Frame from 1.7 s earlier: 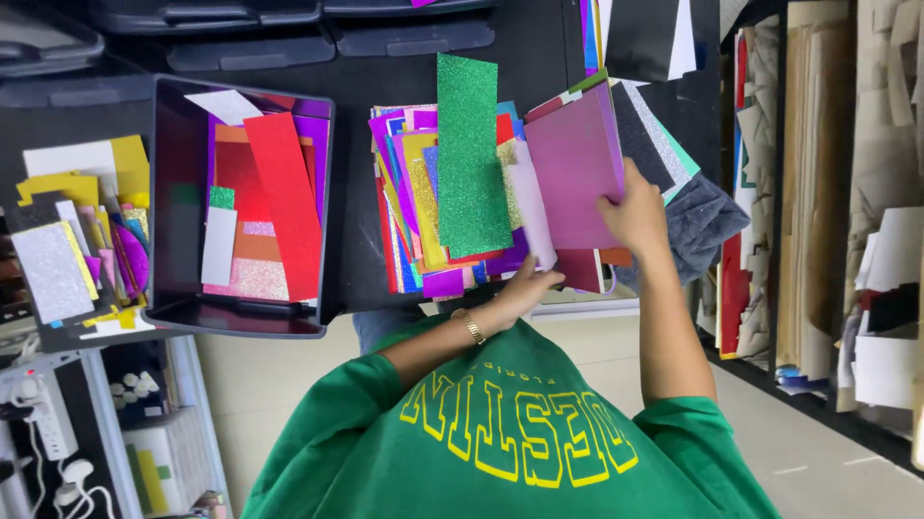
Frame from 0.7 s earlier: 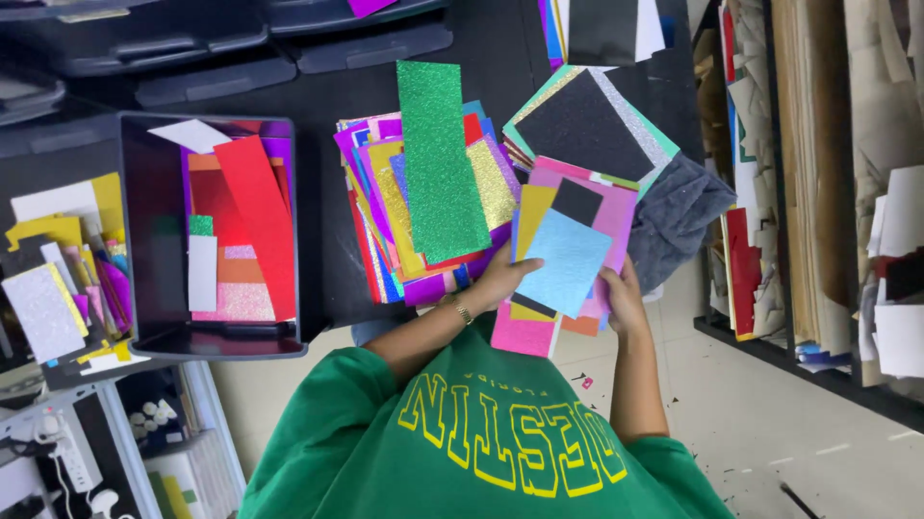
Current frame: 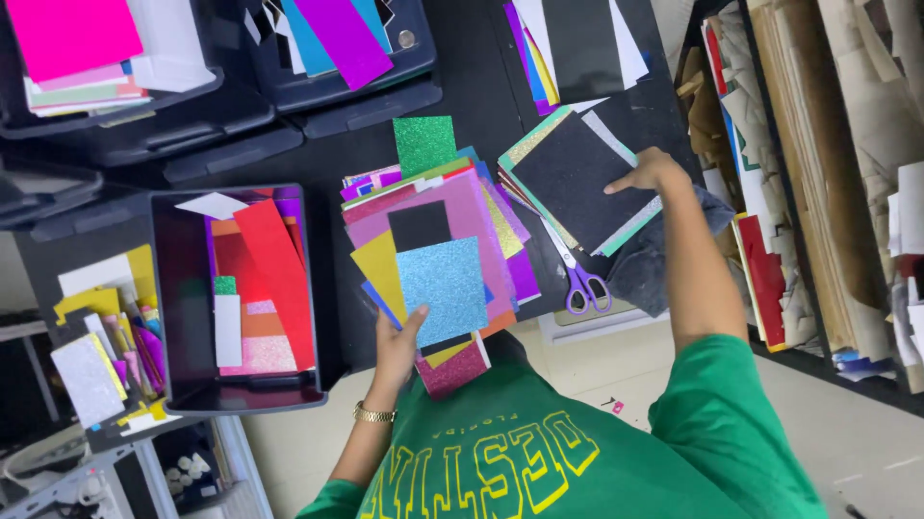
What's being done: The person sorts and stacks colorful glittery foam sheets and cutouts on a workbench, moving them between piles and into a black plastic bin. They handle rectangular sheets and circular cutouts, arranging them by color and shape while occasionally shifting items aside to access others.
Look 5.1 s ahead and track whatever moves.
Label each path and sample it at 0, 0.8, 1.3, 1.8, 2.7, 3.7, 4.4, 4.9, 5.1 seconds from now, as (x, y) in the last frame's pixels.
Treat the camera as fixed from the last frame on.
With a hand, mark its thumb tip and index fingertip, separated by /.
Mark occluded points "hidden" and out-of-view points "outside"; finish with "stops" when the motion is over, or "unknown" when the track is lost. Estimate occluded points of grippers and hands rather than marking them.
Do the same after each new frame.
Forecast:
stack of pink, yellow and light blue sheets: (433, 274) (437, 267) (451, 266) (491, 257) (641, 228) (558, 266) stops
stack of black, silver, gold and mint glitter sheets: (575, 176) (609, 98) (551, 114) (515, 109) stops
purple-handled scissors: (575, 271) (575, 271) (575, 271) (635, 272) (898, 194) (593, 122) (572, 110) stops
dark gray cloth: (645, 267) (645, 267) (645, 267) (645, 267) (884, 150) (541, 83) (549, 85) stops
long red foil strip: (279, 277) (279, 277) (279, 277) (279, 277) (279, 277) (279, 277) (286, 284) (409, 192) (463, 224)
small white and green glitter strips: (227, 323) (227, 323) (227, 323) (227, 323) (227, 323) (227, 323) (229, 283) (229, 285) (192, 297)
left hand: (427, 307)/(405, 282) (444, 291)/(412, 273) (465, 287)/(432, 274) (496, 275)/(474, 254) (611, 236)/(592, 195) outside (232, 296)/(222, 284) (233, 302)/(227, 287) (240, 311)/(201, 281)
right hand: (604, 190)/(631, 164) (634, 118)/(644, 101) (601, 134)/(628, 87) (631, 249)/(621, 239) (890, 181)/outside (507, 112)/(511, 69) (263, 245)/(229, 198) (445, 148)/(453, 113) (506, 154)/(502, 108)

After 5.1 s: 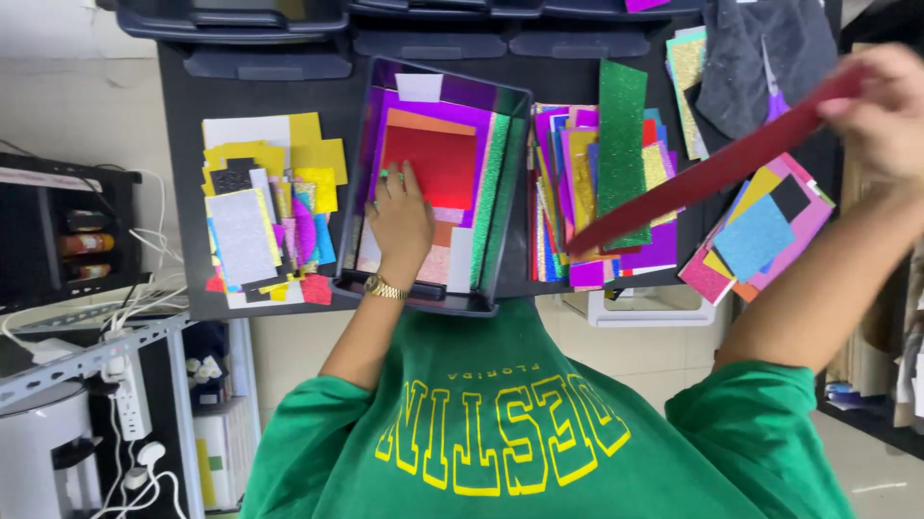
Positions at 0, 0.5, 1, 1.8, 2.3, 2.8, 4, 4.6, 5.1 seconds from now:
long red foil strip: (715, 170) (610, 180) (611, 167) stops
bunch of red, orange and pink glitter sheets: (436, 166) (436, 166) (425, 170) (454, 113) (552, 140) (792, 219) (772, 226) stops
small white and green glitter strips: (385, 177) (393, 186) (392, 200) (358, 211) (474, 182) (632, 205) (670, 169) (659, 191) (659, 191)
purple foil sheet: (440, 118) (440, 118) (440, 118) (440, 118) (440, 118) (440, 118) (440, 118) (429, 159) (442, 169)
left hand: (427, 205)/(405, 163) (423, 205)/(387, 176) (409, 228)/(370, 202) (393, 214)/(355, 173) (507, 208)/(486, 149) (673, 194)/(664, 179) (597, 210)/(612, 182) (429, 223)/(375, 177) (414, 196)/(398, 176)
right hand: (822, 110)/(858, 63) (614, 110)/(616, 73) (452, 179)/(428, 125) (506, 107)/(513, 91) (581, 176)/(592, 163) (800, 241)/(824, 238) (686, 194)/(692, 187) (492, 167)/(488, 160) (471, 155)/(471, 135)

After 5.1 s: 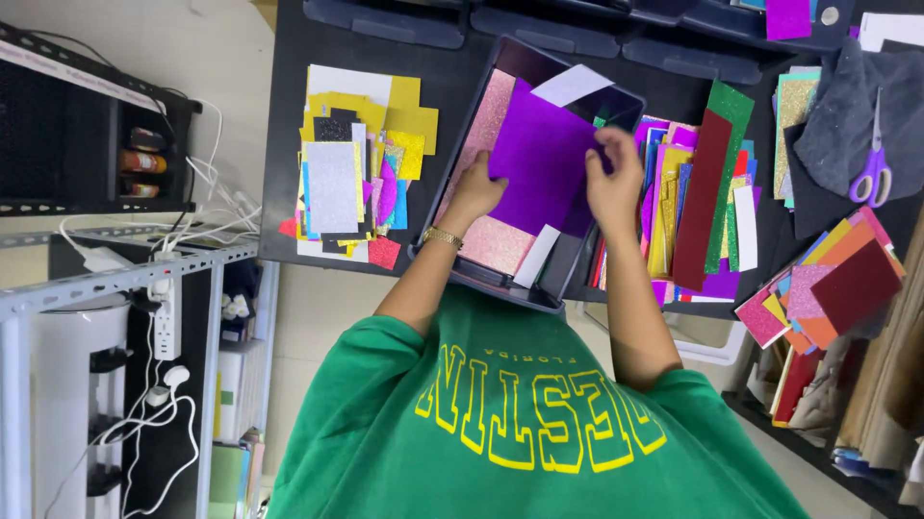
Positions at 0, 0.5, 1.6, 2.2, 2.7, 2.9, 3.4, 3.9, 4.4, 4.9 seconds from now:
stack of pink, yellow and light blue sheets: (801, 281) (801, 281) (801, 281) (801, 281) (801, 281) (801, 281) (801, 281) (801, 281) (823, 293) (850, 303)
bunch of red, orange and pink glitter sheets: (845, 285) (845, 285) (845, 285) (845, 285) (845, 285) (845, 285) (845, 285) (845, 285) (848, 291) (866, 300)
purple foil sheet: (541, 161) (387, 201) (322, 168) (588, 133) (525, 138) (526, 151) stops
small silver glitter rectangle: (572, 85) (526, 143) (530, 147) hidden hidden hidden hidden hidden hidden hidden
left hand: (510, 183)/(495, 159) (343, 263)/(329, 210) (313, 256)/(263, 223) (404, 220)/(391, 188) (523, 244)/(526, 212) (522, 255)/(521, 230) (551, 257)/(543, 233) (741, 232)/(753, 220) (803, 291)/(803, 247) (795, 302)/(786, 262)
right hand: (591, 153)/(599, 133) (539, 155)/(577, 119) (466, 211)/(455, 188) (611, 144)/(646, 121) (557, 129)/(612, 106) (575, 125)/(625, 105) (720, 240)/(760, 235) (870, 324)/(883, 351) (857, 321)/(841, 333) (850, 318)/(850, 316)

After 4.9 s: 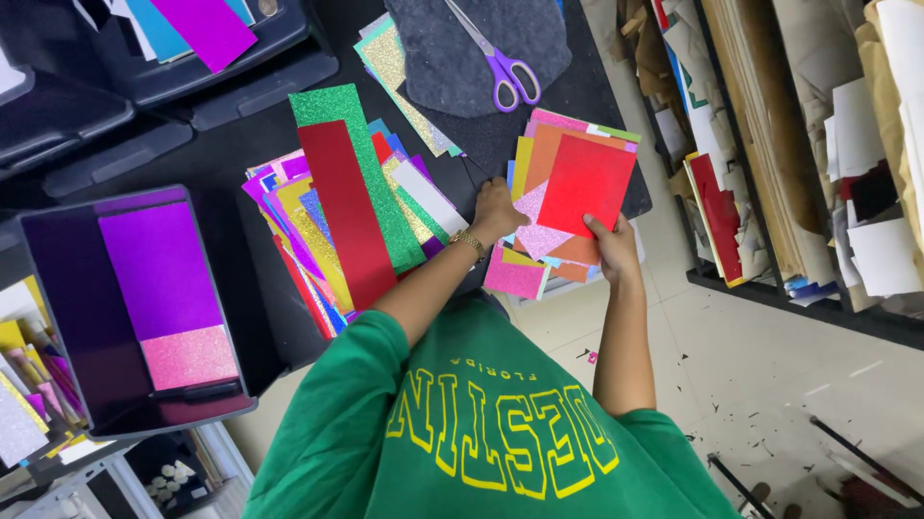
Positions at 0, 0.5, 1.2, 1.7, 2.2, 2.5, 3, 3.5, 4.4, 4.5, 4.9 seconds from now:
long red foil strip: (348, 213) (348, 213) (348, 213) (344, 208) (327, 226) (312, 235) (411, 171) (506, 98) stops
bundle of long strips topped with green glitter: (361, 195) (361, 195) (361, 195) (342, 196) (321, 213) (304, 219) (403, 160) (497, 91) (493, 98) stops
stack of large multicolored sheets topped with a black card: (306, 288) (306, 288) (306, 288) (306, 288) (306, 288) (306, 288) (306, 288) (306, 288) (319, 251) (317, 248) (267, 265)
left hand: (530, 224)/(504, 191) (536, 220)/(522, 186) (362, 212)/(293, 193) (323, 243)/(254, 248) (327, 241)/(274, 245) (312, 253)/(274, 248) (387, 213)/(324, 164) (480, 128)/(415, 91) (332, 262)/(307, 258) (327, 260)/(314, 249) (271, 285)/(243, 263)
right hand: (582, 212)/(593, 204) (589, 222)/(609, 203) (427, 220)/(438, 174) (358, 210)/(386, 181) (320, 255)/(343, 195) (310, 266)/(310, 235) (396, 213)/(404, 167) (508, 133)/(553, 82) (345, 240)/(366, 184) (341, 244)/(362, 178) (357, 214)/(380, 173)

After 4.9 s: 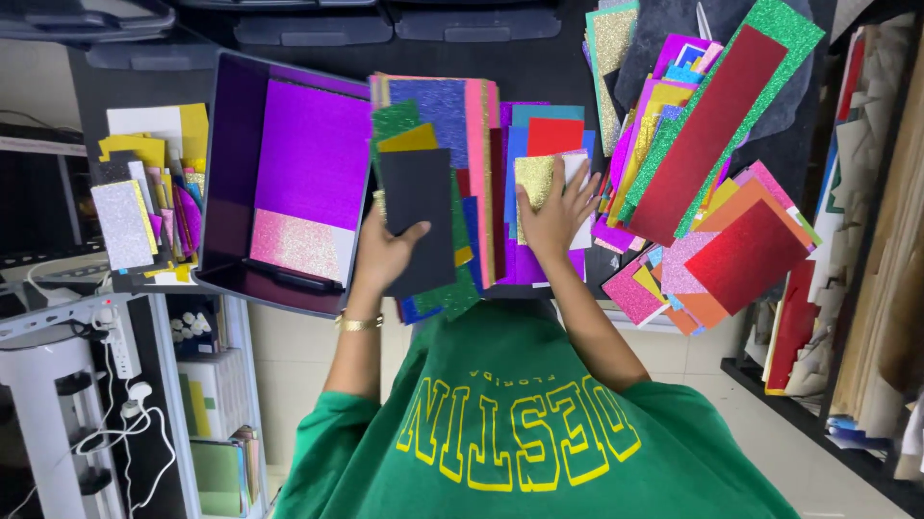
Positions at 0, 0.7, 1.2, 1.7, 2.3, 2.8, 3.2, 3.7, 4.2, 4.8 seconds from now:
stack of large multicolored sheets topped with a black card: (433, 202) (261, 204) (266, 214) (49, 175) outside outside outside (95, 204) (232, 227) (278, 199)
purple glitter sheet: (504, 187) (504, 187) (504, 187) (504, 187) (430, 172) outside (26, 247) outside outside hidden
left hand: (429, 222)/(413, 190) (290, 248)/(274, 225) (292, 239)/(286, 209) (149, 246)/(130, 192) (40, 287)/outside outside outside (106, 252)/(91, 209) (245, 218)/(240, 184) (278, 197)/(242, 161)
right hand: (516, 186)/(558, 157) (386, 233)/(391, 198) (385, 239)/(392, 224) (381, 197)/(391, 173) (432, 218)/(438, 212) (274, 244)/(267, 230) (313, 201)/(292, 196) (274, 185)/(259, 159) (269, 246)/(339, 195) (268, 264)/(301, 209)

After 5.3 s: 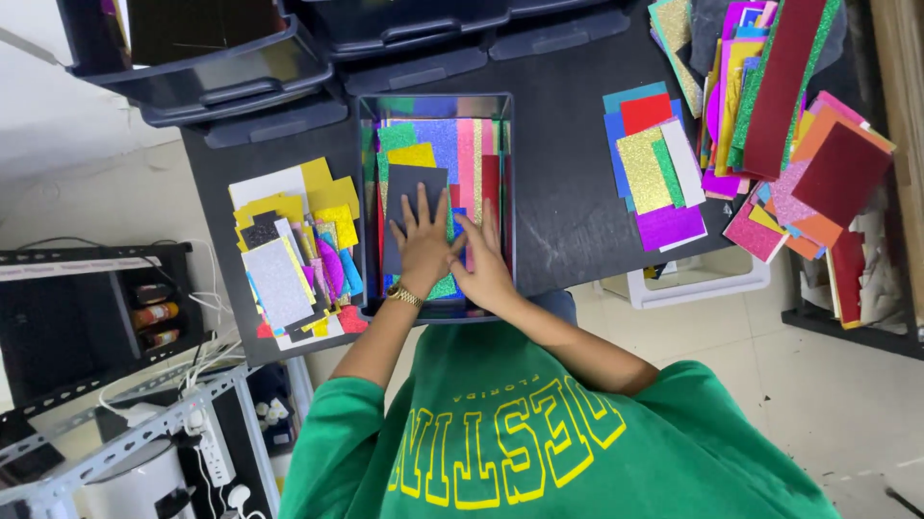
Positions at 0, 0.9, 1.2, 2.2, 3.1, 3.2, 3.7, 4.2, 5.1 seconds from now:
long red foil strip: (781, 84) (781, 84) (781, 84) (781, 84) (775, 75) (763, 88) (742, 103) (749, 111) (443, 252)
small white and green glitter strips: (679, 166) (679, 166) (671, 149) (454, 208) (497, 190) (497, 190) (497, 190) (497, 190) hidden
bundle of long strips topped with green glitter: (768, 81) (768, 81) (768, 81) (768, 81) (759, 75) (749, 85) (729, 94) (733, 102) (420, 231)
stack of large multicolored sheets topped with a black card: (437, 205) (401, 191) (401, 191) (401, 191) (401, 191) (401, 191) (401, 191) (401, 191) hidden
small stack of gold, red, blue and purple sheets: (653, 169) (633, 162) (637, 164) (433, 212) (479, 188) stops
left hand: (466, 236)/(444, 191) (630, 239)/(613, 192) (635, 239)/(616, 192) (419, 231)/(395, 204) (524, 185)/(483, 145) (625, 176)/(605, 113) (739, 118)/(674, 108) (744, 126)/(703, 118) (438, 311)/(368, 276)
right hand: (450, 262)/(455, 213) (628, 173)/(679, 145) (642, 171)/(653, 159) (437, 218)/(467, 191) (746, 155)/(774, 151) (779, 129)/(813, 126) (751, 112)/(775, 100) (764, 115)/(757, 103) (462, 295)/(452, 247)

